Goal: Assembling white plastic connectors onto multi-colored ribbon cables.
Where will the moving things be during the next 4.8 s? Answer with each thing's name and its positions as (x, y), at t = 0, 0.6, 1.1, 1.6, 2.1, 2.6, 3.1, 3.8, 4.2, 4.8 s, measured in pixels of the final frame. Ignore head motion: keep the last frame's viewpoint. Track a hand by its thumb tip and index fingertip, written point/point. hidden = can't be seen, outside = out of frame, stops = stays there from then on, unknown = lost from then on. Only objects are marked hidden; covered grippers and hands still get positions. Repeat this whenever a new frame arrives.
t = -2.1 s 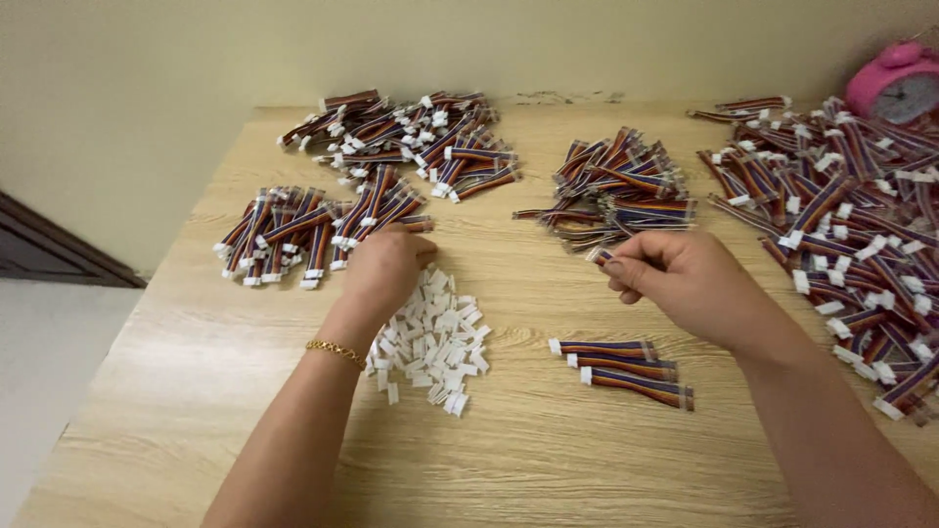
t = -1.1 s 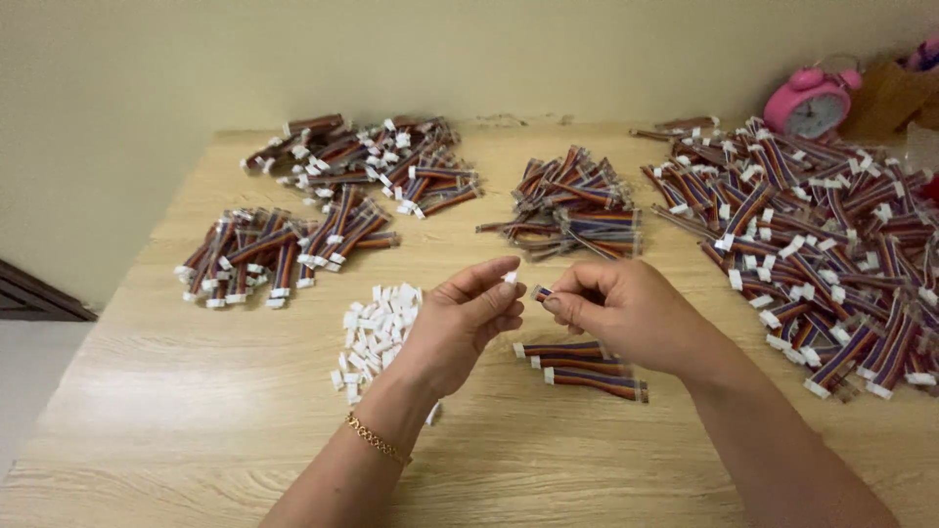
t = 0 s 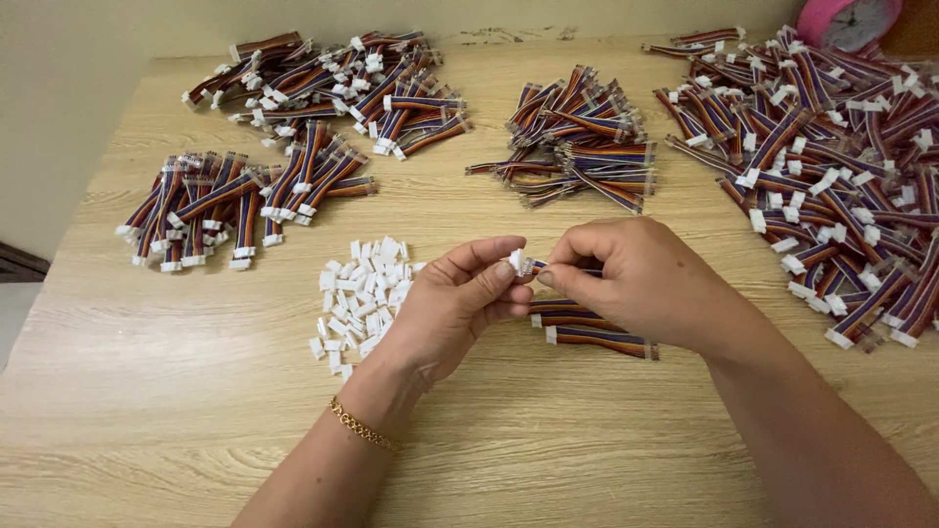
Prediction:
left hand: (505, 263)/(517, 240) (514, 272)/(517, 245) (513, 269)/(516, 244) (515, 266)/(518, 240) (518, 272)/(521, 245) (514, 270)/(521, 251) (517, 269)/(526, 259) stops
right hand: (557, 276)/(557, 291) (559, 283)/(566, 291) (553, 277)/(563, 291) (556, 277)/(558, 293) (560, 280)/(559, 295) (554, 283)/(551, 285) (552, 283)/(549, 289) (553, 282)/(553, 287) (553, 275)/(552, 274) (547, 274)/(546, 274)

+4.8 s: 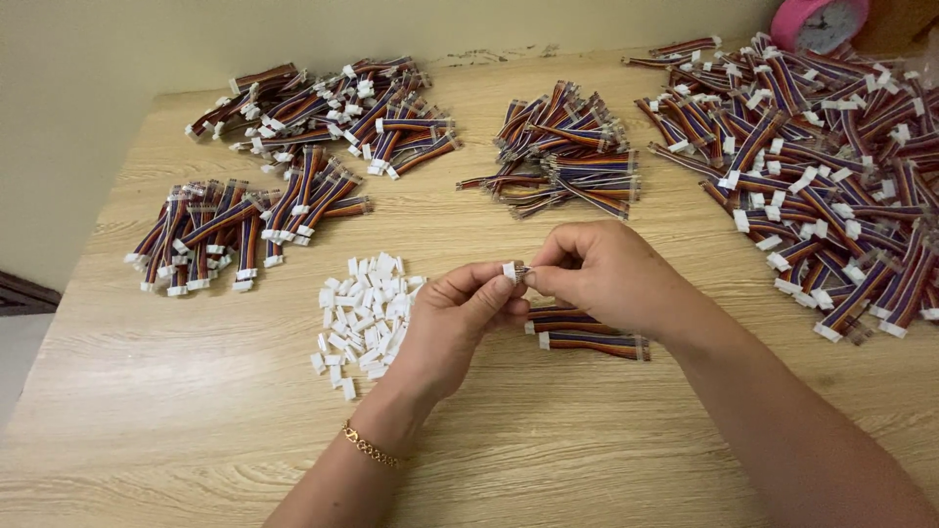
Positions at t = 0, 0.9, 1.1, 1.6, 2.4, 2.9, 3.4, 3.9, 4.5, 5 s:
right hand: (535, 283)/(534, 283) (534, 281)/(530, 275) (533, 283)/(531, 280) (533, 283)/(530, 281) (529, 282)/(529, 279) (518, 270)/(519, 274) (528, 265)/(530, 272) (525, 272)/(529, 274) (528, 283)/(528, 283) (534, 281)/(539, 286)

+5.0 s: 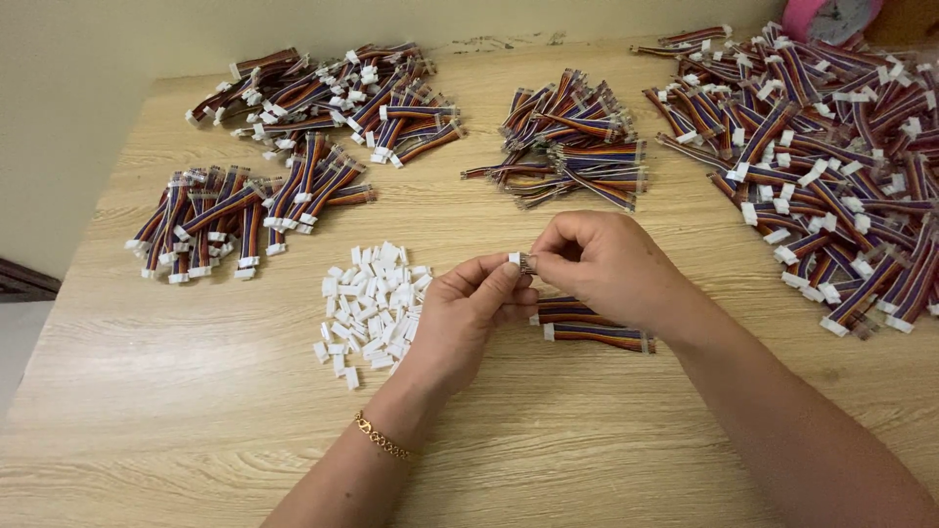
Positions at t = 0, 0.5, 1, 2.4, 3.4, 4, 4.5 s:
left hand: (508, 264)/(520, 261) (509, 266)/(521, 262) (510, 270)/(525, 267) (515, 272)/(524, 263) (511, 268)/(522, 261) (515, 270)/(525, 262) (524, 278)/(534, 271)

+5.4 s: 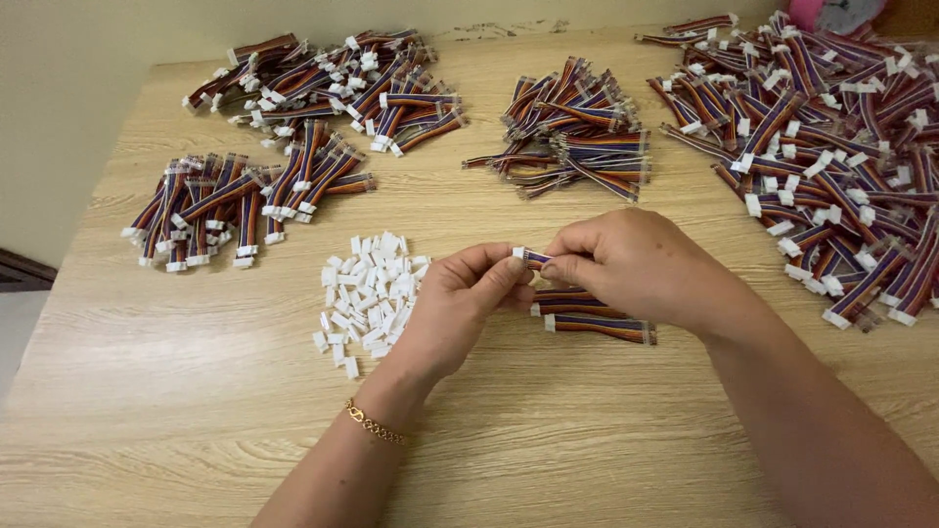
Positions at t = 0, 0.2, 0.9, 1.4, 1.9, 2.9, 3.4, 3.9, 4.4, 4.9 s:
right hand: (552, 263)/(545, 280) (560, 269)/(554, 280) (554, 261)/(543, 282) (551, 268)/(542, 282) (545, 270)/(551, 297) (547, 267)/(557, 300) (536, 281)/(540, 292) (534, 258)/(534, 269) (544, 269)/(534, 279) (553, 271)/(571, 287)

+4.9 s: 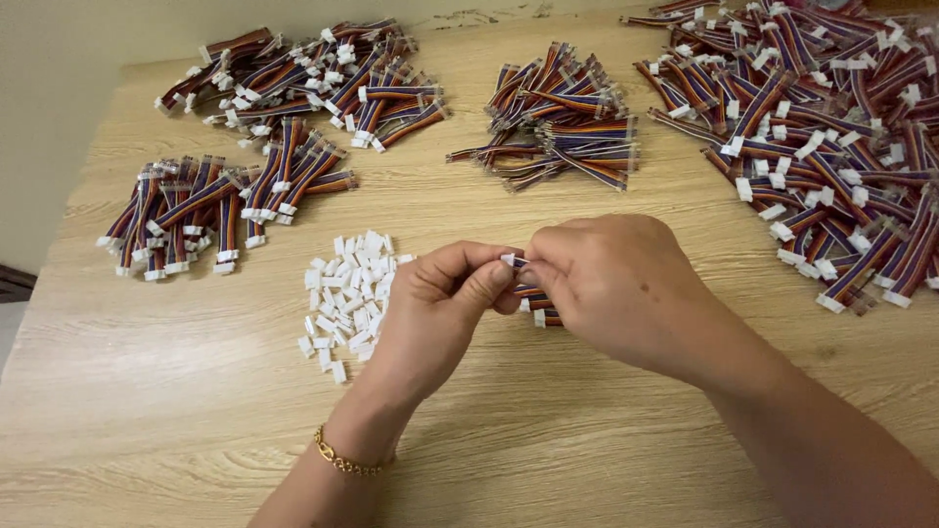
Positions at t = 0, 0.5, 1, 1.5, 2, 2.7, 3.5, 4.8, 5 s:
multi-colored ribbon cable: (528, 265) (548, 259) (549, 259) hidden hidden hidden hidden hidden hidden
multi-colored ribbon cable: (587, 167) (587, 167) (591, 154) (459, 217) (440, 233) (457, 247) (462, 243) stops
left hand: (509, 273)/(522, 261) (502, 255)/(501, 249) (512, 264)/(504, 243) (523, 248)/(516, 223) (496, 234)/(503, 239) (454, 217)/(464, 218) (482, 223)/(492, 234) (491, 228)/(492, 231) (490, 230)/(492, 225)
right hand: (543, 271)/(563, 287) (593, 190)/(591, 181) (605, 179)/(619, 177) (529, 247)/(524, 259) (520, 263)/(509, 268) (532, 267)/(527, 279) (498, 246)/(484, 238) (497, 240)/(496, 254) (504, 238)/(503, 255)

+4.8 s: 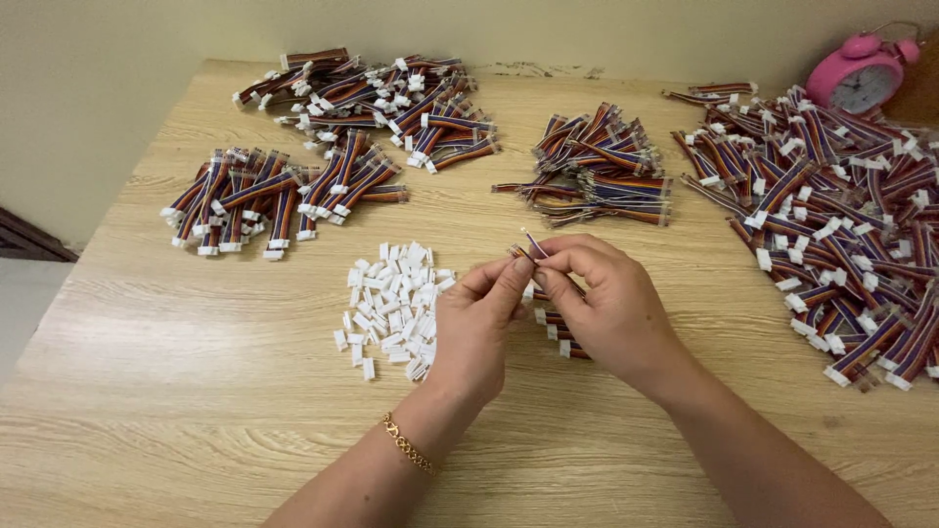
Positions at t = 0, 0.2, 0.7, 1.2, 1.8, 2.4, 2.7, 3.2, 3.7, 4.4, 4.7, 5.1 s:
left hand: (532, 260)/(530, 262) (531, 261)/(532, 257) (528, 263)/(529, 268) (524, 259)/(524, 270) (519, 269)/(524, 269) (510, 269)/(516, 269) (518, 261)/(531, 265) (525, 258)/(532, 258) (514, 264)/(522, 271) (510, 257)/(518, 253) stops
right hand: (538, 271)/(535, 284) (545, 270)/(541, 286) (541, 271)/(537, 290) (537, 269)/(535, 283) (540, 273)/(536, 290) (540, 276)/(536, 295) (542, 275)/(538, 291) (545, 275)/(543, 293) (540, 278)/(548, 283) (538, 277)/(526, 266) (539, 272)/(527, 252) (535, 278)/(549, 225)

